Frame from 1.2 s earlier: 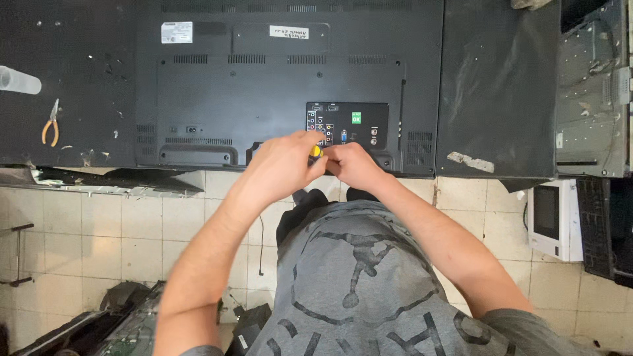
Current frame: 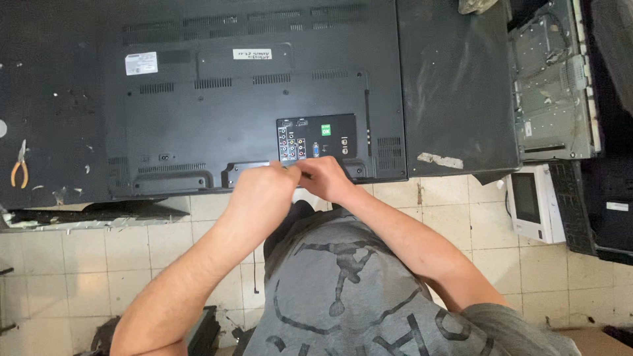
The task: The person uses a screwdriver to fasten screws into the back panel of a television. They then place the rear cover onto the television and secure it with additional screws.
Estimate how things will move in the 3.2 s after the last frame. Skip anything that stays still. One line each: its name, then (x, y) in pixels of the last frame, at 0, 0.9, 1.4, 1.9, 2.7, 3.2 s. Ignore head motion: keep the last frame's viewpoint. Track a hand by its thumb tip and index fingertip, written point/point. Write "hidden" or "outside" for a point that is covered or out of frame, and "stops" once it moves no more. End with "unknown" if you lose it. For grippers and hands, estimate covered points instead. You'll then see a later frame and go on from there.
blue and yellow screwdriver: (302, 174) (246, 248) (200, 246) (120, 241) (162, 203) (173, 184)
left hand: (285, 180)/(285, 178) (200, 244)/(221, 237) (172, 262)/(181, 250) (97, 255)/(112, 244) (167, 206)/(162, 198) (182, 184)/(176, 172)
right hand: (293, 175)/(299, 177) (302, 182)/(293, 201) (259, 203)/(250, 206) (220, 206)/(215, 208) (224, 207)/(210, 217) (214, 187)/(204, 184)

